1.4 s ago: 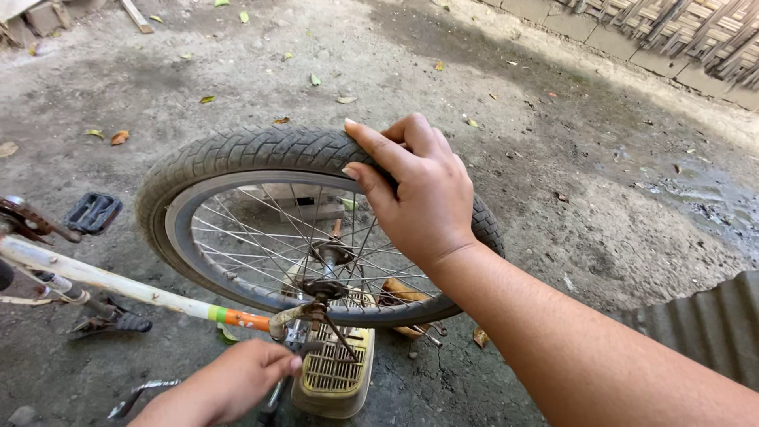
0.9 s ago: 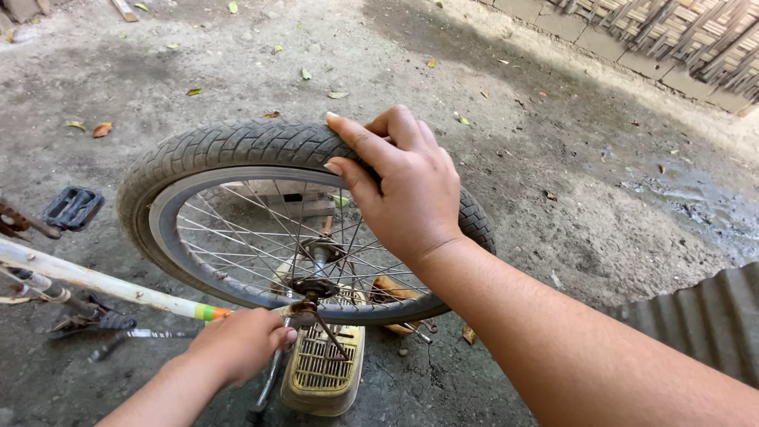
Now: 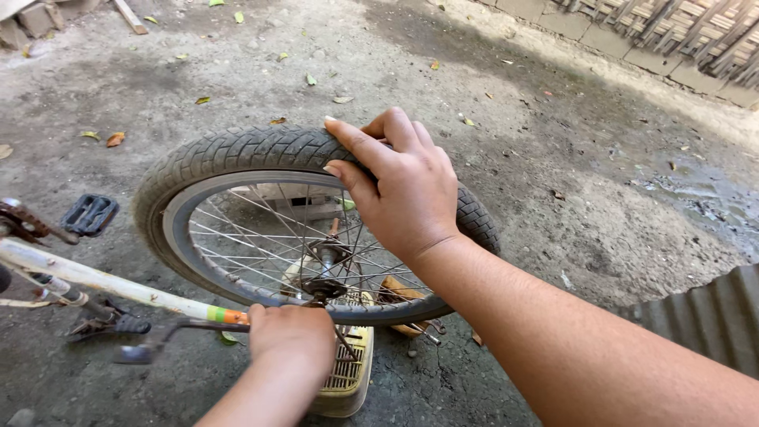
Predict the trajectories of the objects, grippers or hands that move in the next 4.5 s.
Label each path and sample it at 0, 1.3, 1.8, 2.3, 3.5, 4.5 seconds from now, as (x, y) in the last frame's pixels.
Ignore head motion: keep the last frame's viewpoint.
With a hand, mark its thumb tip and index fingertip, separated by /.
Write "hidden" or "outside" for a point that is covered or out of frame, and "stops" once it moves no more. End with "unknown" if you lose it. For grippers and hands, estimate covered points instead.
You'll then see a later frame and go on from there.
dark metal offset box wrench: (231, 327) (222, 348) (207, 333) (182, 376) (208, 337) (206, 311)
left hand: (313, 332)/(309, 337) (244, 354)/(238, 349) (225, 363)/(219, 349) (155, 367)/(146, 384) (182, 337)/(177, 341) (230, 311)/(216, 311)
right hand: (331, 166)/(328, 125) (317, 304)/(316, 320) (322, 312)/(317, 326) (317, 319)/(320, 330) (327, 307)/(324, 314) (326, 315)/(313, 319)

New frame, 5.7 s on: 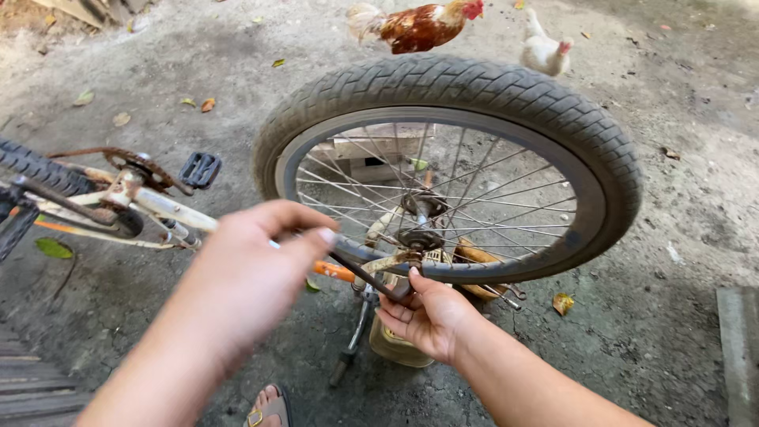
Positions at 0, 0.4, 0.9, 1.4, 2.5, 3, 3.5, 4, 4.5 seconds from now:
dark metal offset box wrench: (311, 243) (312, 284) (324, 288) (329, 259) (328, 288) (337, 280) (442, 284) (329, 263) (336, 248)
left hand: (321, 245)/(320, 246) (283, 273)/(288, 283) (327, 276)/(338, 276) (342, 251)/(337, 253) (326, 274)/(337, 272) (341, 264)/(351, 266) (432, 291)/(434, 278) (333, 254)/(337, 253) (350, 243)/(346, 243)
right hand: (417, 270)/(398, 284) (411, 266)/(402, 278) (415, 261)/(406, 270) (429, 259)/(417, 264) (419, 266)/(411, 272) (420, 269)/(420, 275) (425, 270)/(412, 275) (422, 263)/(416, 268) (428, 266)/(414, 270)

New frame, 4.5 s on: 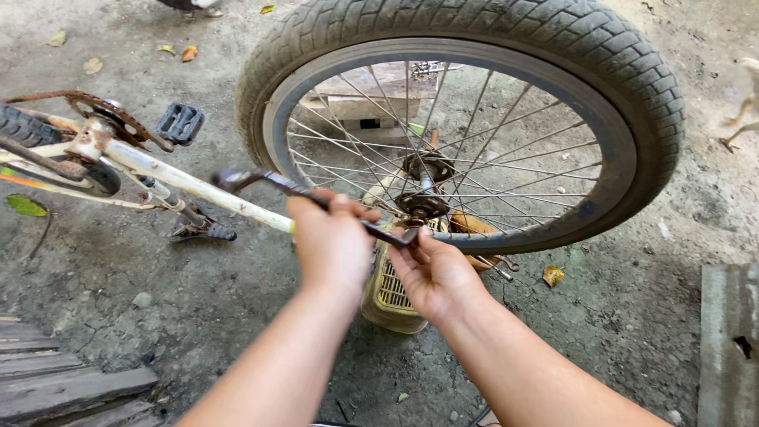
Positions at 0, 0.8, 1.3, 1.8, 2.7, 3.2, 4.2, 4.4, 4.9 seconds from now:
dark metal offset box wrench: (326, 205) (315, 232) (322, 244) (468, 250) (317, 227) (362, 190) (316, 222) (316, 232) (475, 253)
left hand: (342, 199)/(337, 199) (314, 213)/(318, 213) (319, 227)/(336, 230) (464, 250)/(457, 242) (321, 221)/(326, 219) (387, 199)/(379, 193) (328, 214)/(335, 211) (321, 223)/(322, 219) (463, 270)/(469, 245)

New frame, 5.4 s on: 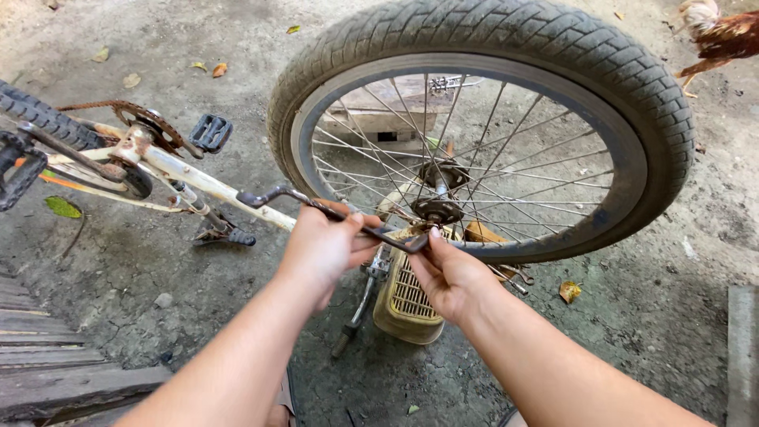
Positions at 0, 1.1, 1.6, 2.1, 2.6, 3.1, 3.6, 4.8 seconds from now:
dark metal offset box wrench: (338, 216) (406, 206) (333, 232) (334, 263) (338, 245) (364, 207) (435, 221) (345, 232)
left hand: (353, 218)/(347, 213) (418, 218)/(399, 200) (362, 230)/(356, 228) (336, 248)/(348, 248) (345, 234)/(343, 235) (389, 211)/(368, 192) (448, 232)/(453, 220) (354, 224)/(346, 223)
right hand: (434, 231)/(424, 237) (434, 230)/(423, 234) (434, 245)/(422, 252) (424, 248)/(421, 245) (434, 238)/(430, 241) (439, 235)/(427, 238) (454, 231)/(439, 233) (441, 239)/(428, 239)

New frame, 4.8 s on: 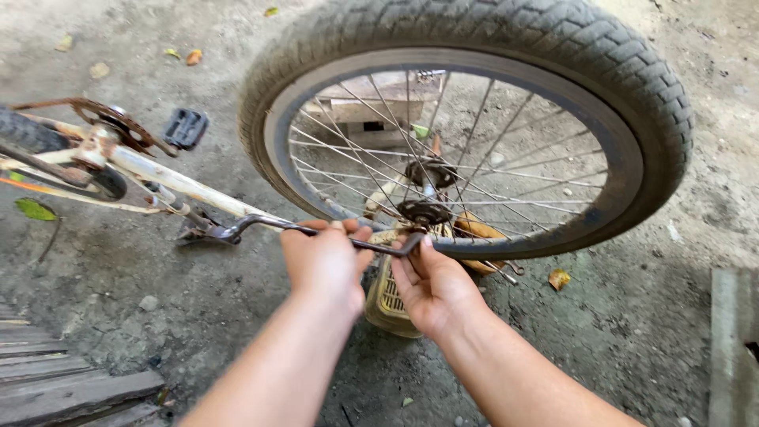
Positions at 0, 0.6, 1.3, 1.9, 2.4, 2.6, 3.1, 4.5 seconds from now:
dark metal offset box wrench: (326, 236) (415, 253) (311, 238) (319, 221) (437, 263) (342, 231) (320, 237) (314, 275)
left hand: (335, 228)/(326, 226) (418, 267)/(412, 240) (318, 230)/(314, 227) (331, 216)/(316, 207) (425, 260)/(413, 238) (358, 237)/(344, 228) (328, 232)/(319, 232) (319, 265)/(332, 261)
right hand: (426, 239)/(413, 238) (413, 241)/(408, 241) (416, 240)/(400, 245) (418, 241)/(404, 244) (413, 239)/(398, 241) (418, 240)/(402, 242) (420, 236)/(410, 243) (404, 239)/(403, 242)

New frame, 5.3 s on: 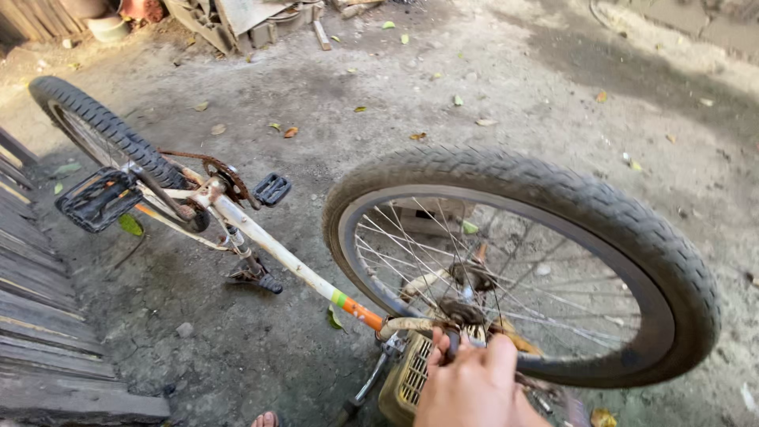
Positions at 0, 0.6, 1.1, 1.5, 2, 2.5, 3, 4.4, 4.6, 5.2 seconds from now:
dark metal offset box wrench: (516, 380) (363, 333) (406, 338) (370, 327) (423, 302) outside (384, 334) (543, 361) (479, 314) (382, 318)
left hand: (505, 363)/(497, 355) (380, 323)/(381, 327) (428, 345)/(418, 339) (379, 322)/(379, 314) (441, 313)/(421, 307) outside/(513, 419) (379, 315)/(392, 327) (536, 384)/(533, 357) (479, 327)/(468, 323) (380, 301)/(382, 304)
right hand: (497, 343)/(478, 345) (464, 344)/(451, 344) (462, 355)/(449, 350) (466, 340)/(458, 344) (464, 338)/(451, 340) (465, 340)/(451, 346) (473, 350)/(463, 355) (468, 349)/(455, 346) (467, 353)/(454, 350) (471, 345)/(463, 344)

